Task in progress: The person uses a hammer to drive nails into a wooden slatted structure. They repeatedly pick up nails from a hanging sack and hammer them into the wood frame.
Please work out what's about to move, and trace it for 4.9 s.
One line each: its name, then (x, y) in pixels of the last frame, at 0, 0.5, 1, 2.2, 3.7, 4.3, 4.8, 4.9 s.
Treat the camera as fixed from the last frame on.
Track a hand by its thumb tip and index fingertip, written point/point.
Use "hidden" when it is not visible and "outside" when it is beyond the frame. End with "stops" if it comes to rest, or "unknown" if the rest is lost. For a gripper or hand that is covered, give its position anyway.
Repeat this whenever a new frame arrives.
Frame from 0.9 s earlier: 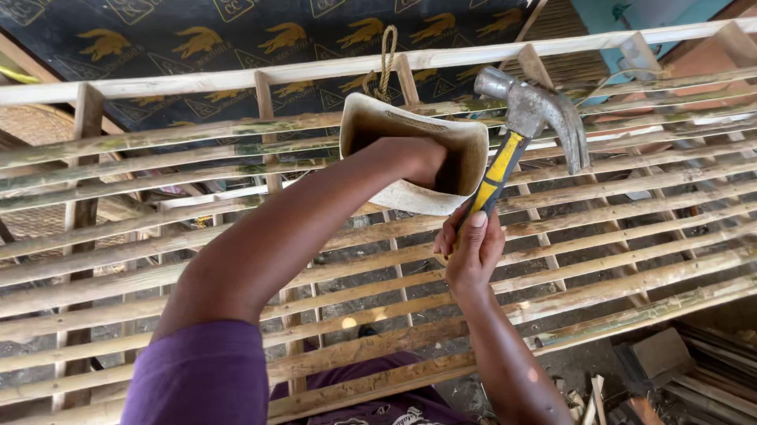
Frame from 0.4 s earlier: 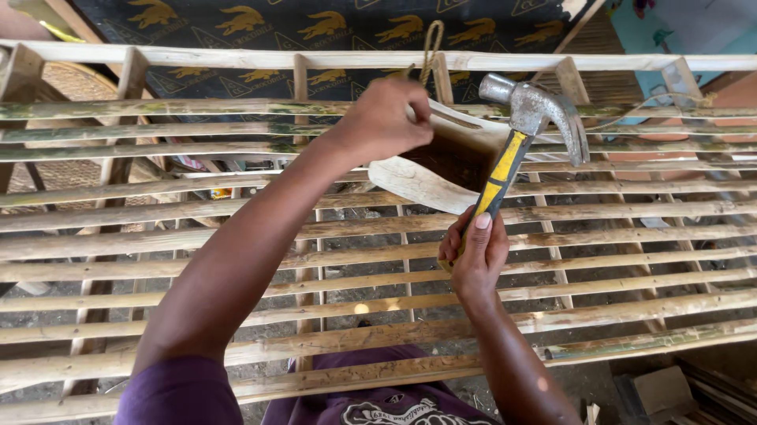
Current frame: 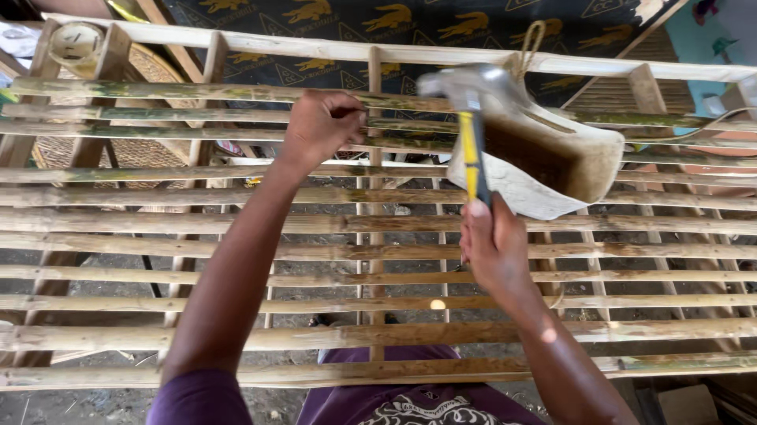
claw hammer with yellow and black handle: (470, 136) (421, 163) (485, 161) (447, 165) (545, 131) (591, 164) (624, 182) (609, 178)
greenish bamboo slat: (266, 135) (297, 142) hidden (309, 147) (314, 163) (288, 158) stops
left hand: (365, 117)/(369, 110) (376, 145)/(377, 141) (394, 138)/(387, 139) (379, 146)/(381, 142) (350, 144)/(342, 155) (447, 125)/(458, 122) (522, 170)/(523, 170) (520, 161)/(520, 163)
right hand: (469, 206)/(463, 220) (436, 214)/(441, 240) (472, 199)/(469, 224) (443, 218)/(443, 237) (505, 197)/(486, 200) (563, 225)/(538, 230) (574, 234)/(539, 231) (566, 233)/(534, 230)

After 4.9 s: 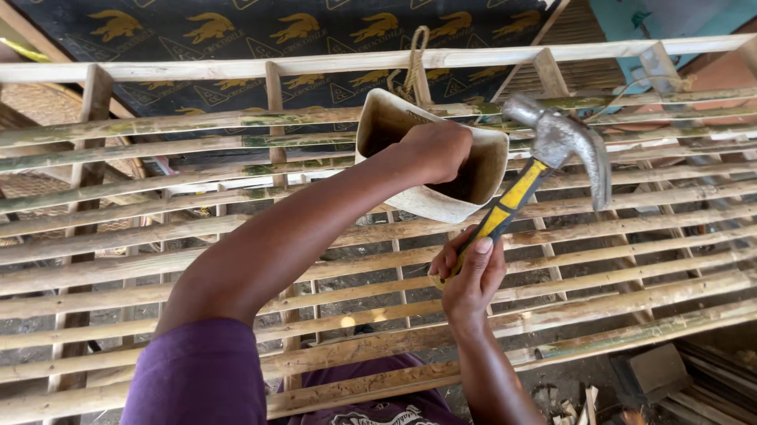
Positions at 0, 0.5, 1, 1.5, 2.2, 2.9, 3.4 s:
claw hammer with yellow and black handle: (524, 183) (473, 196) (313, 185) (288, 171) (417, 203) (342, 187) (551, 187)
greenish bamboo slat: (242, 143) (242, 143) (200, 160) (207, 147) (221, 164) (239, 156) (239, 156)
left hand: (448, 167)/(450, 169) (292, 103)/(283, 112) (267, 153)/(264, 147) (264, 150)/(262, 150) (254, 175)/(251, 161) (231, 152)/(235, 137) (456, 177)/(457, 177)
right hand: (489, 245)/(463, 241) (449, 262)/(429, 258) (330, 230)/(347, 239) (310, 227)/(334, 240) (371, 290)/(359, 279) (366, 247)/(372, 265) (517, 241)/(490, 239)

